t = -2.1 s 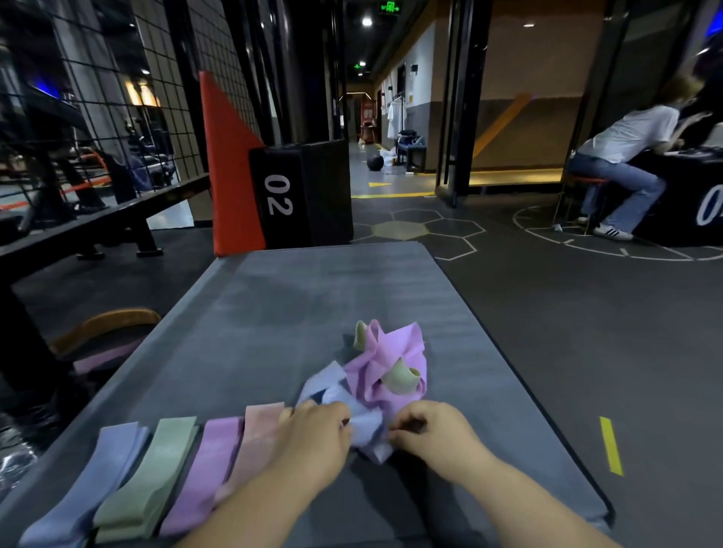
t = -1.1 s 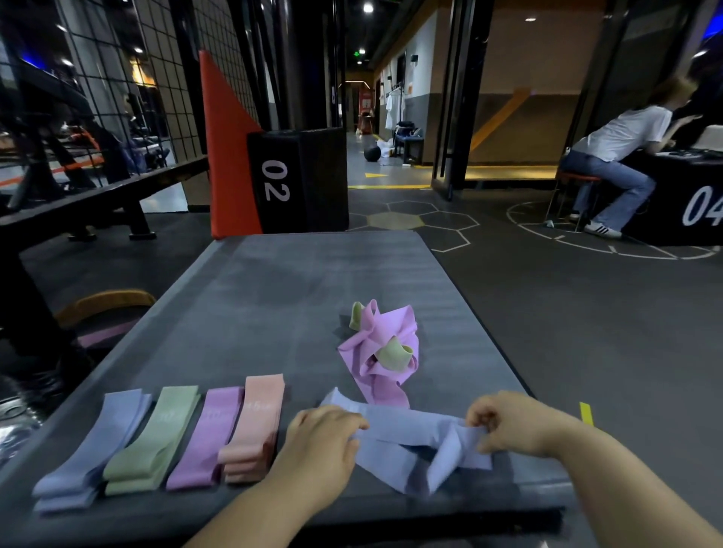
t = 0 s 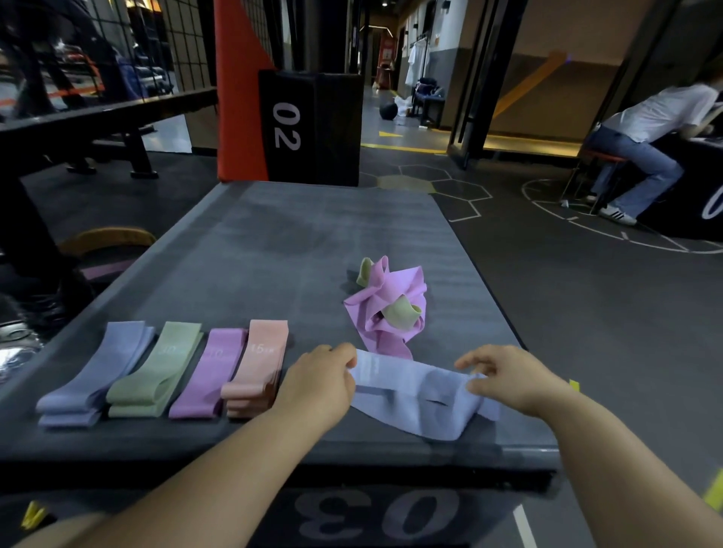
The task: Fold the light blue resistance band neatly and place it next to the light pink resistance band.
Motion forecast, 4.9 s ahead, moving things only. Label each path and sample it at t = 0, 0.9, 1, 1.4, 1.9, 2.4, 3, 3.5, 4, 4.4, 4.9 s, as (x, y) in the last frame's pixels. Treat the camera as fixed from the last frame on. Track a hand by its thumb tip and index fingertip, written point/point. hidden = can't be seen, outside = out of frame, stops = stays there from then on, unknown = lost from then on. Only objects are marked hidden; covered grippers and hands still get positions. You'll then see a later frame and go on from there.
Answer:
light blue resistance band: (416, 390) (425, 381) (423, 384) (426, 382) (430, 373) (429, 375) (425, 376) (426, 381) (432, 390) stops
left hand: (342, 362)/(351, 357) (331, 372)/(337, 366) (332, 373)/(338, 366) (337, 366)/(340, 371) (326, 367)/(334, 367) (324, 366)/(333, 368) (348, 380)/(335, 367) (339, 363)/(330, 375) (331, 377)/(329, 361) (331, 378)/(325, 359) (332, 380)/(332, 373)
right hand: (472, 387)/(456, 369) (514, 364)/(503, 369) (500, 366)/(506, 371) (507, 378)/(528, 385) (521, 361)/(513, 357) (522, 354)/(513, 352) (494, 389)/(499, 369) (504, 346)/(523, 380) (524, 394)/(521, 371) (524, 396)/(526, 393) (523, 382)/(520, 384)

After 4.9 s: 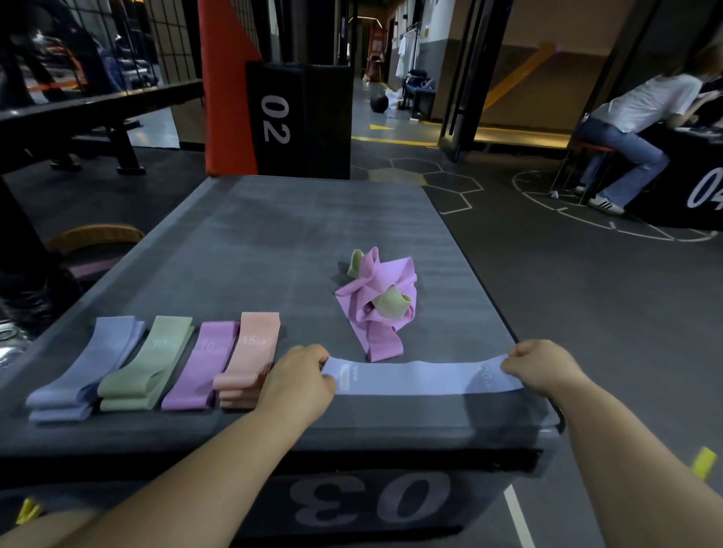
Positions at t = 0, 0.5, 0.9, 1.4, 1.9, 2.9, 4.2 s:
light blue resistance band: (423, 377) (423, 363) (416, 377) (410, 387) (390, 392) (394, 376) (397, 390)
left hand: (324, 369)/(324, 362) (338, 341)/(331, 360) (325, 358)/(319, 350) (346, 364)/(338, 316) (364, 404)/(366, 349) (358, 389)/(354, 350) (360, 406)/(358, 373)
right hand: (511, 367)/(508, 369) (502, 342)/(507, 355) (503, 379)/(504, 367) (469, 372)/(466, 370) (381, 362)/(384, 373) (430, 356)/(434, 362) (438, 382)/(439, 372)

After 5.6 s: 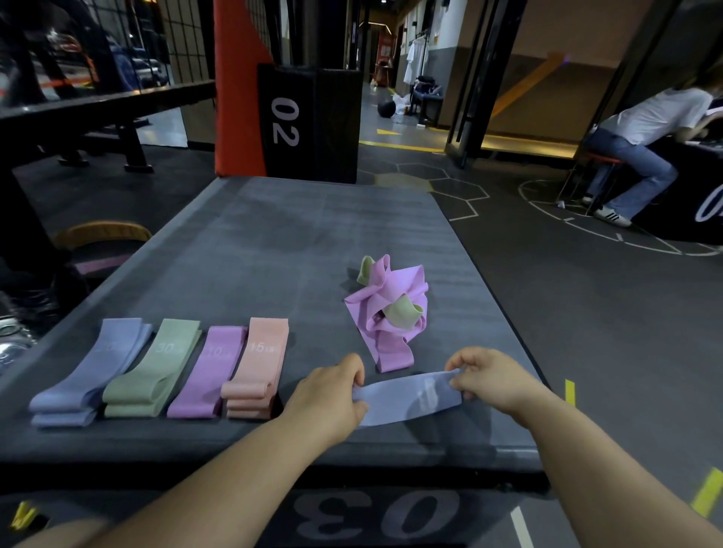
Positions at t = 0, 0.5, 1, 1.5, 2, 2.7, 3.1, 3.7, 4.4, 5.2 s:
light blue resistance band: (409, 398) (417, 379) (426, 390) (425, 394) (418, 395) (417, 396) (420, 395) (421, 394) (421, 383) (262, 359)
left hand: (364, 393)/(358, 377) (375, 389)/(382, 383) (382, 421)/(396, 420) (399, 424)/(406, 408) (395, 420)/(403, 373) (399, 413)/(401, 387) (395, 396)/(387, 395) (394, 401)/(378, 375) (389, 401)/(381, 397) (238, 394)/(221, 397)
right hand: (456, 384)/(448, 380) (457, 362)/(460, 367) (463, 378)/(458, 358) (467, 385)/(436, 347) (455, 395)/(440, 348) (453, 375)/(438, 351) (456, 379)/(444, 360) (456, 375)/(469, 378) (459, 356)/(465, 357) (299, 321)/(296, 317)

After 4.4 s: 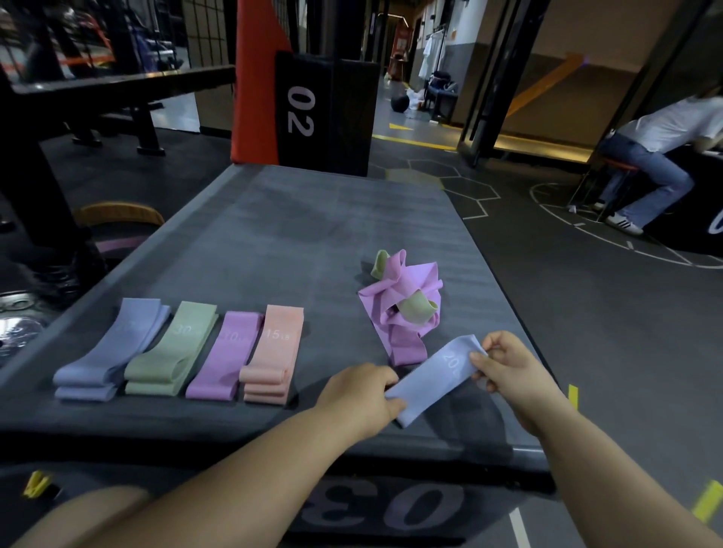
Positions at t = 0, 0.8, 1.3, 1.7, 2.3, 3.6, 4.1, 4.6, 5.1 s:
light blue resistance band: (435, 379) (286, 345) (131, 319) (117, 336) (122, 337) (137, 339) stops
left hand: (403, 394)/(394, 390) (258, 378)/(241, 380) (75, 347)/(78, 362) (62, 353)/(56, 338) (60, 350)/(57, 370) (114, 376)/(107, 330) (98, 382)/(108, 357) (111, 376)/(113, 349) (105, 368)/(112, 336)
right hand: (474, 353)/(480, 355) (317, 311)/(315, 306) (160, 273)/(162, 275) (141, 292)/(136, 297) (149, 298)/(140, 298) (160, 299)/(143, 292) (158, 297)/(144, 291) (156, 299)/(143, 288) (139, 312)/(132, 292)

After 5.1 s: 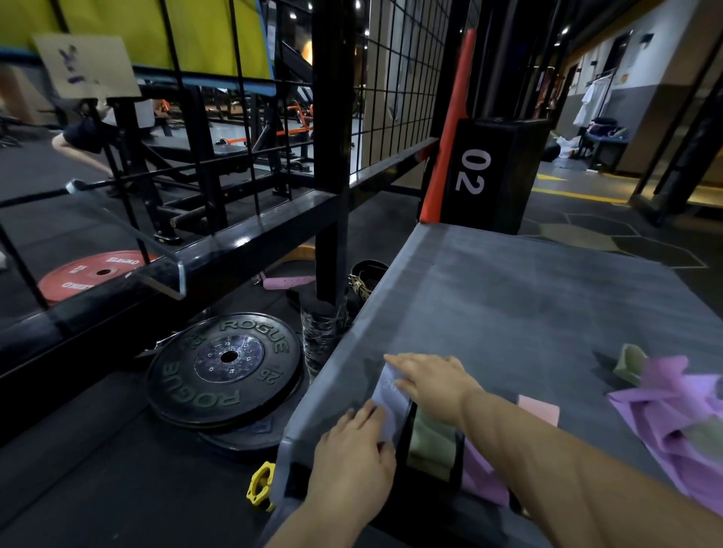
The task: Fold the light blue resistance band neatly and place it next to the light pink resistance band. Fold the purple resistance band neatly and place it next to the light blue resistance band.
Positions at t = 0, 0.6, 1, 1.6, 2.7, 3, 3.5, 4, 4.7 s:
purple resistance band: (690, 392) (690, 392) (690, 392) (690, 392) (690, 392) (690, 392) outside outside outside
purple resistance band: (663, 435) (663, 435) (663, 435) (663, 435) (718, 465) (719, 461) (679, 458) (693, 438) (704, 449)
light green resistance band: (706, 437) (706, 437) (706, 437) (706, 437) (706, 437) (706, 437) outside outside outside
left hand: (388, 432)/(382, 397) (383, 436)/(372, 394) (382, 427)/(371, 384) (596, 462)/(568, 451) outside outside/(712, 458) (665, 403)/(643, 376) (643, 391)/(640, 407) (648, 410)/(639, 407)
right hand: (396, 375)/(385, 351) (399, 378)/(387, 352) (399, 372)/(387, 347) (639, 446)/(611, 440) outside outside outside outside outside

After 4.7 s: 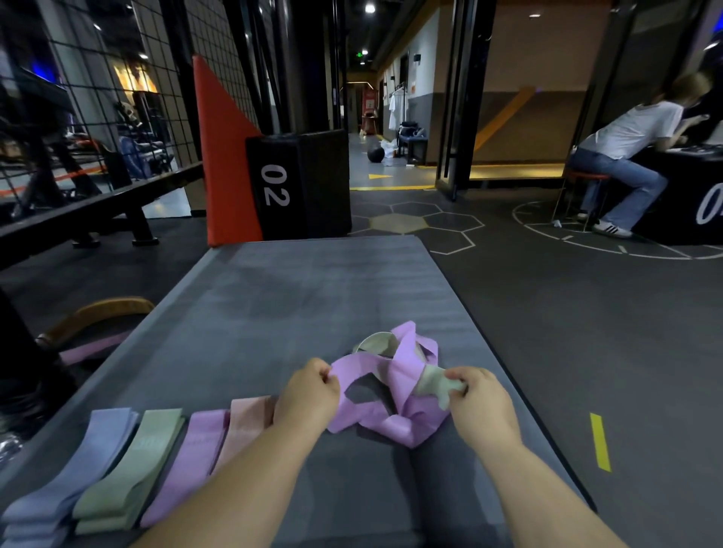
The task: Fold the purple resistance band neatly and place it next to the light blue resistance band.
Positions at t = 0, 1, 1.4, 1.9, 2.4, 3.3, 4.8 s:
purple resistance band: (407, 367) (405, 354) (421, 347) (427, 367) (435, 379) (426, 390) (414, 428)
purple resistance band: (352, 390) (342, 392) (342, 392) (342, 392) (330, 409) (354, 373) (318, 382)
light green resistance band: (432, 382) (424, 390) (420, 381) (387, 345) (392, 371) (373, 351) (367, 364)
left hand: (327, 372)/(327, 371) (403, 372)/(387, 359) (409, 375)/(413, 371) (412, 377)/(430, 373) (396, 387)/(391, 362) (357, 370)/(354, 351) (392, 460)/(394, 459)
right hand: (465, 392)/(444, 372) (447, 398)/(434, 381) (429, 395)/(429, 390) (429, 400)/(417, 393) (445, 396)/(448, 378) (445, 407)/(471, 430) (450, 411)/(442, 394)

